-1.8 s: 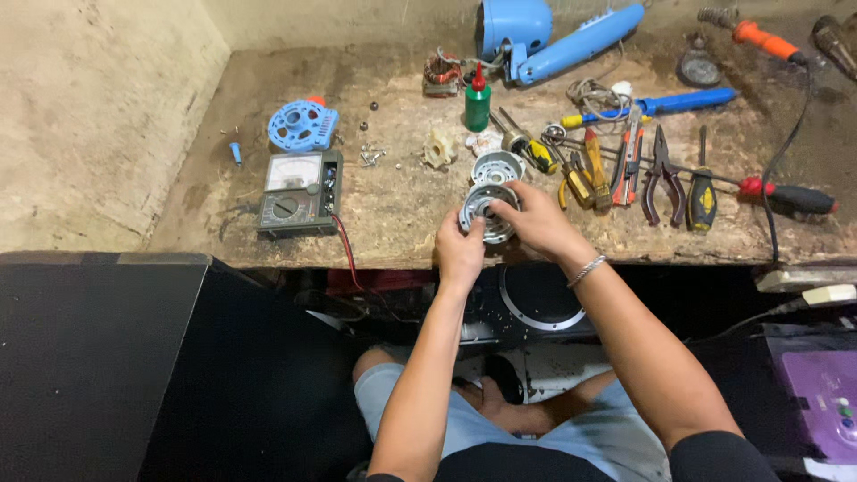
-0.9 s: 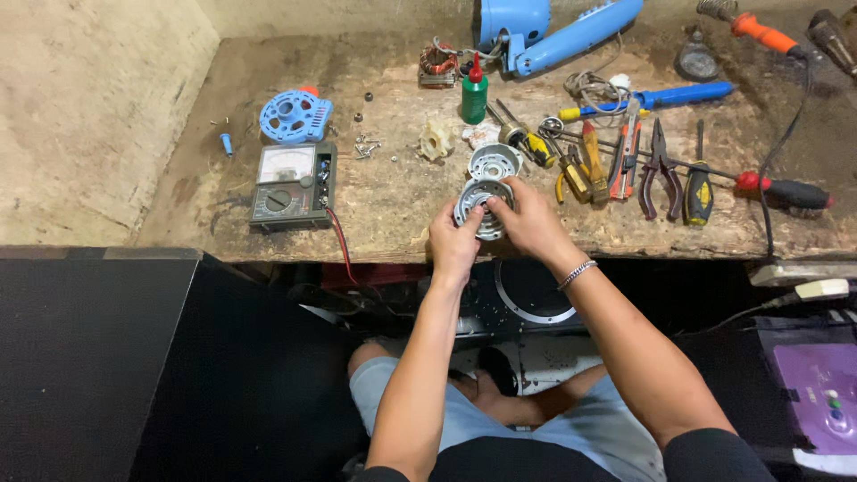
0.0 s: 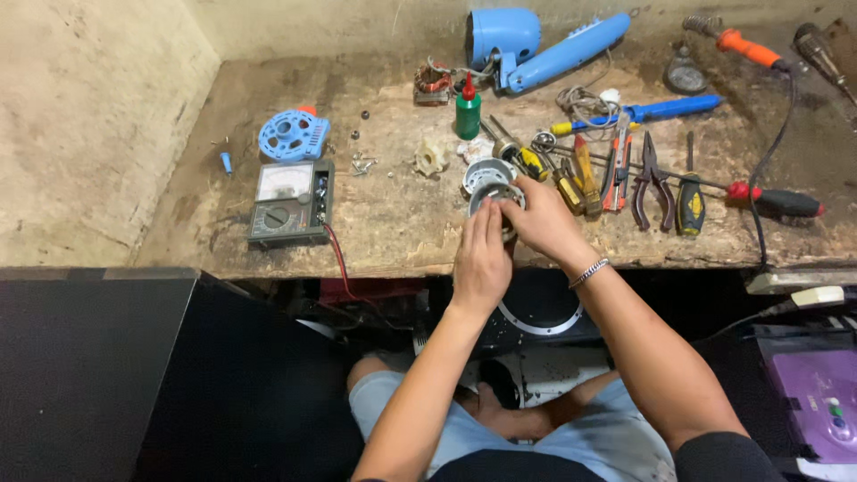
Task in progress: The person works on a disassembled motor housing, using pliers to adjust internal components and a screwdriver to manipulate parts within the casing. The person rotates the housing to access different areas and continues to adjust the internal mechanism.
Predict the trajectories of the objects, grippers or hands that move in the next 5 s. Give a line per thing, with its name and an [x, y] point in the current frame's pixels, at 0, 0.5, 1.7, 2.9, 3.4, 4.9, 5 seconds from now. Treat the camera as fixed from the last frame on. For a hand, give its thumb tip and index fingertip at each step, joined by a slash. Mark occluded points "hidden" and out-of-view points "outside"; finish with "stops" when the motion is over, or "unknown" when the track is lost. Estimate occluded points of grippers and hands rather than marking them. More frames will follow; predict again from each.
silver motor housing with protruding rod: [493, 205] [491, 201] [475, 220] [469, 208] [468, 208] [466, 203] [466, 201]
yellow-handled pliers: [561, 185] [561, 185] [561, 185] [557, 188] [559, 187] [494, 228] [500, 224]
left hand: [495, 237]/[496, 206] [495, 240]/[499, 205] [458, 198]/[466, 204] [469, 172]/[466, 189] [466, 171]/[465, 187] [458, 173]/[458, 187] [456, 177]/[455, 194]
right hand: [496, 202]/[503, 190] [497, 201]/[508, 201] [478, 235]/[483, 182] [581, 166]/[582, 171] [577, 167]/[582, 166] [494, 223]/[499, 241] [492, 227]/[511, 224]

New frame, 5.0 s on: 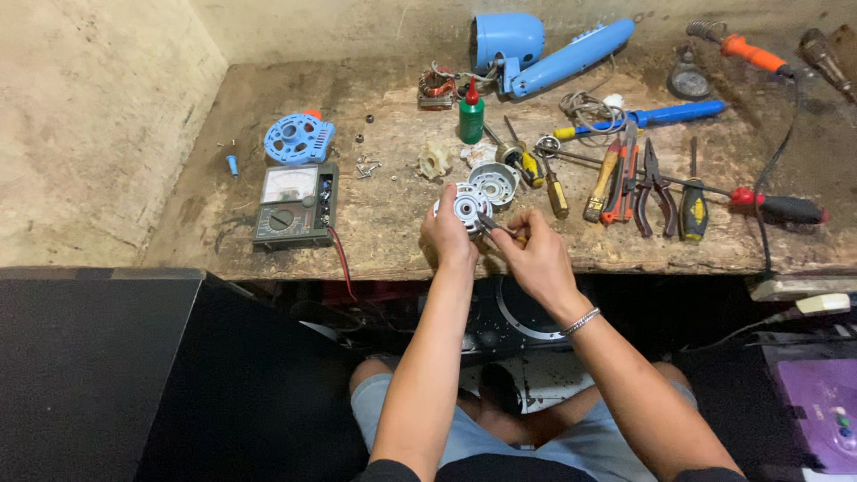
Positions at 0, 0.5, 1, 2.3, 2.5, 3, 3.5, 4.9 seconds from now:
yellow-handled pliers: [499, 230] [484, 249] [483, 245] [491, 240] [490, 241] [495, 235] [498, 240] hidden
right hand: [492, 234]/[511, 230] [489, 228]/[483, 248] [489, 227]/[483, 243] [493, 226]/[488, 243] [491, 226]/[487, 243] [492, 221]/[490, 233] [492, 227]/[484, 239] [511, 213]/[511, 219]

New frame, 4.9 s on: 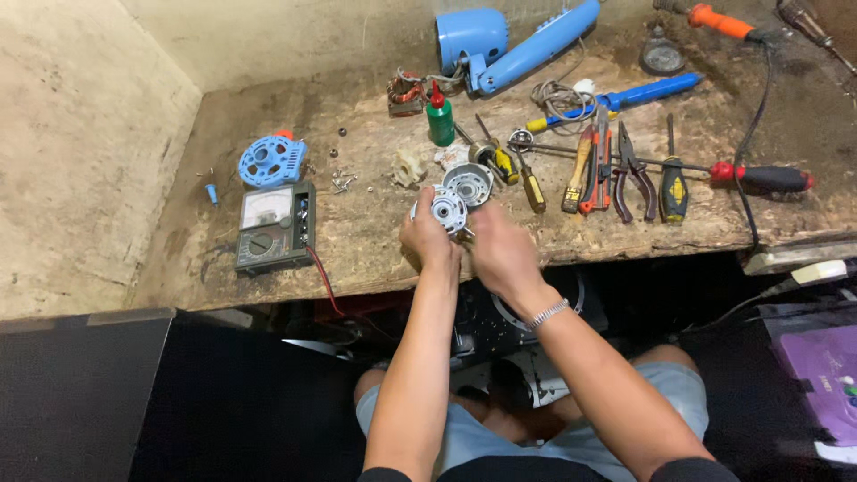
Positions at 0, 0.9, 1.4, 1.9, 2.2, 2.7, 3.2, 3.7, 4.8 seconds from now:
yellow-handled pliers: hidden [467, 218] [492, 194] [491, 201] [491, 218] [479, 234] [467, 216] [483, 223] [463, 214]
left hand: [432, 187]/[432, 202] [429, 181]/[423, 200] [435, 186]/[437, 200] [440, 191]/[452, 195] [454, 192]/[451, 195] [459, 188]/[452, 199] [458, 185]/[450, 196] [455, 188]/[447, 197] [464, 184]/[455, 196]
right hand: [475, 216]/[479, 221] [470, 226]/[478, 233] [471, 203]/[488, 207] [469, 199]/[479, 208] [492, 200]/[487, 209] [478, 221]/[477, 236] [466, 226]/[475, 242] [481, 219]/[485, 243] [464, 225]/[483, 234]

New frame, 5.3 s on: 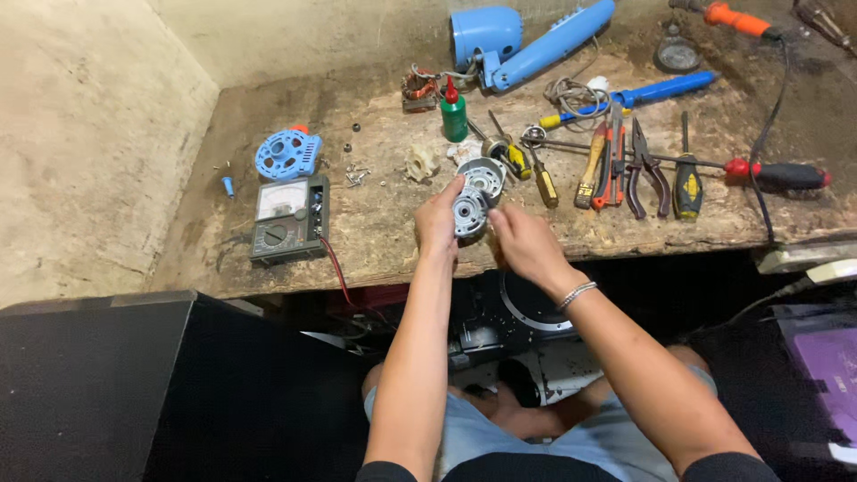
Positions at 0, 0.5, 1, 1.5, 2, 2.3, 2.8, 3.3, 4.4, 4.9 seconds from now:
silver motor housing with protruding rod: [467, 213] [469, 214] [470, 213] [471, 210] [465, 205] [459, 196] [479, 218] [458, 201] [464, 215] [463, 216]
yellow-handled pliers: [489, 212] [481, 211] [482, 212] [481, 210] [482, 200] [486, 204] [510, 170] [509, 205] [481, 212] [476, 213]
left hand: [472, 173]/[469, 189] [470, 176]/[463, 193] [469, 179]/[463, 194] [469, 181]/[457, 192] [464, 172]/[459, 185] [431, 177]/[443, 173] [450, 180]/[468, 185] [424, 206]/[435, 200] [455, 180]/[461, 192] [463, 184]/[456, 197]
right hand: [488, 215]/[495, 226] [484, 221]/[495, 231] [487, 221]/[498, 232] [488, 223]/[498, 231] [480, 209]/[494, 219] [465, 224]/[489, 222] [494, 194]/[513, 191] [489, 218]/[509, 218] [487, 218]/[495, 229] [483, 219]/[491, 232]

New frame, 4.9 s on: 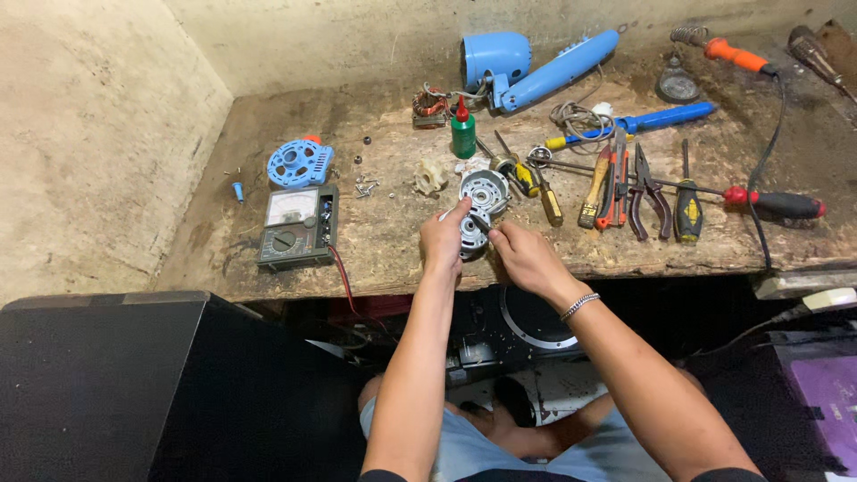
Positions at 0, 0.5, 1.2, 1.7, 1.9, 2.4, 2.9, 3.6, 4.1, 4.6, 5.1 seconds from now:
silver motor housing with protruding rod: [471, 230] [473, 232] [467, 225] [487, 204] [481, 221] [474, 227] [472, 228] [473, 227] [479, 228] stops
yellow-handled pliers: [486, 228] [485, 228] [509, 220] [529, 182] [517, 190] [515, 219] [500, 242] [499, 241] [504, 253] [502, 241] [493, 226]
left hand: [473, 199]/[465, 212] [474, 203]/[465, 213] [459, 193]/[462, 203] [474, 203]/[477, 198] [476, 198]/[481, 200] [477, 202]/[468, 207] stops
right hand: [493, 233]/[500, 246] [489, 232]/[499, 243] [498, 226]/[511, 242] [507, 207]/[524, 197] [503, 215]/[517, 206] [512, 220]/[509, 232] [506, 230]/[501, 246] [499, 231]/[506, 248] [505, 249]/[501, 261] [503, 224]/[506, 248] [496, 232]/[502, 252]

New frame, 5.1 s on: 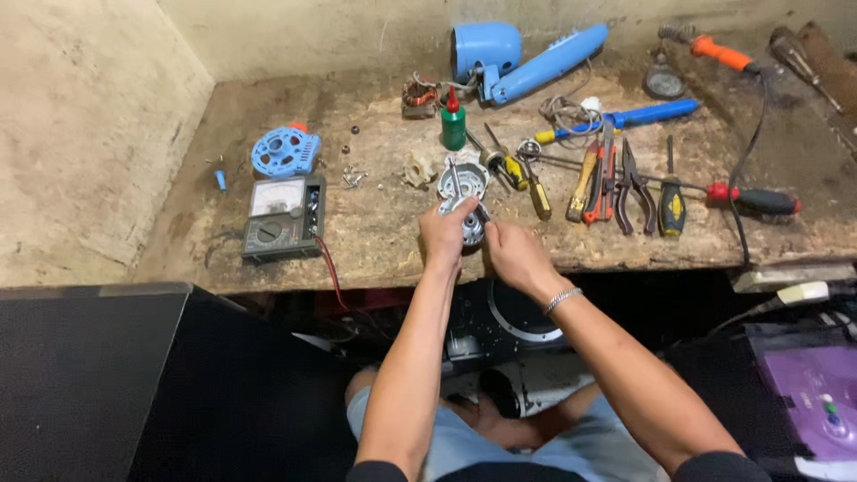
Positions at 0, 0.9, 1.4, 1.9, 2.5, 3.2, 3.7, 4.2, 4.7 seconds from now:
yellow-handled pliers: [485, 218] [513, 219] [501, 213] [497, 228] [498, 225] [490, 218] [492, 218] [520, 211] [506, 217]
left hand: [479, 199]/[463, 202] [473, 194]/[465, 197] [475, 190]/[467, 199] [484, 194]/[471, 201] [481, 198]/[467, 203] [486, 193]/[474, 199] [490, 189]/[477, 194] [474, 183]/[480, 194] [463, 191]/[468, 201]
right hand: [488, 225]/[494, 245] [500, 216]/[495, 231] [477, 224]/[495, 225] [495, 229]/[504, 248] [501, 228]/[509, 246] [491, 225]/[501, 246] [491, 228]/[501, 237] [497, 218]/[510, 232] [503, 212]/[502, 231]

